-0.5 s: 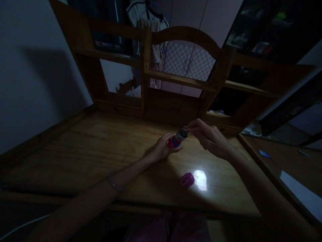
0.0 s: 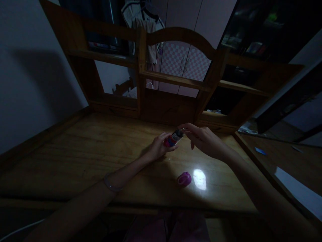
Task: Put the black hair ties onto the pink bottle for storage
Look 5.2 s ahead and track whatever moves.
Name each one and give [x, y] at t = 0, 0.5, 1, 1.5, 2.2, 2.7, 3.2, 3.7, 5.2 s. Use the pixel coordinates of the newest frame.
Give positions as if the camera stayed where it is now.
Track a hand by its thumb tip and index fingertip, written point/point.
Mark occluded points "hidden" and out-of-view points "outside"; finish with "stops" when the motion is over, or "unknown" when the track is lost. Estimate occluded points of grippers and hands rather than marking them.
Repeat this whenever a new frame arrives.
small pink bottle with colorful label: [173, 138] [174, 136] [174, 138] [177, 139] [177, 142] [178, 146] [177, 142] [176, 137] [179, 145]
pink bottle cap with keyring: [185, 179] [185, 179] [185, 179] [185, 179] [185, 179] [185, 179] [185, 179] [185, 179] [191, 135]
left hand: [177, 147]/[174, 139] [178, 146]/[174, 138] [177, 147]/[175, 137] [182, 151]/[180, 141] [183, 154]/[181, 142] [183, 157]/[182, 146] [183, 152]/[181, 145] [182, 148]/[181, 140] [183, 156]/[182, 147]
right hand: [187, 134]/[180, 129] [191, 128]/[186, 128] [187, 134]/[181, 135] [194, 127]/[186, 128] [188, 134]/[186, 142] [183, 137]/[195, 149] [191, 136]/[184, 132] [193, 126]/[184, 120] [194, 141]/[187, 133]

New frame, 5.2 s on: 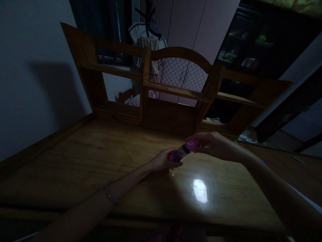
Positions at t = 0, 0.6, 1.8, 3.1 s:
small pink bottle with colorful label: [179, 154] [178, 152] [180, 157] [186, 156]
pink bottle cap with keyring: [191, 145] [190, 144] [194, 150] [198, 143]
left hand: [183, 165]/[182, 156] [182, 162]/[181, 153] [183, 168]/[183, 158] [192, 170]/[190, 159]
right hand: [194, 150]/[187, 142] [192, 148]/[189, 143] [193, 152]/[191, 152] [199, 144]/[195, 147]

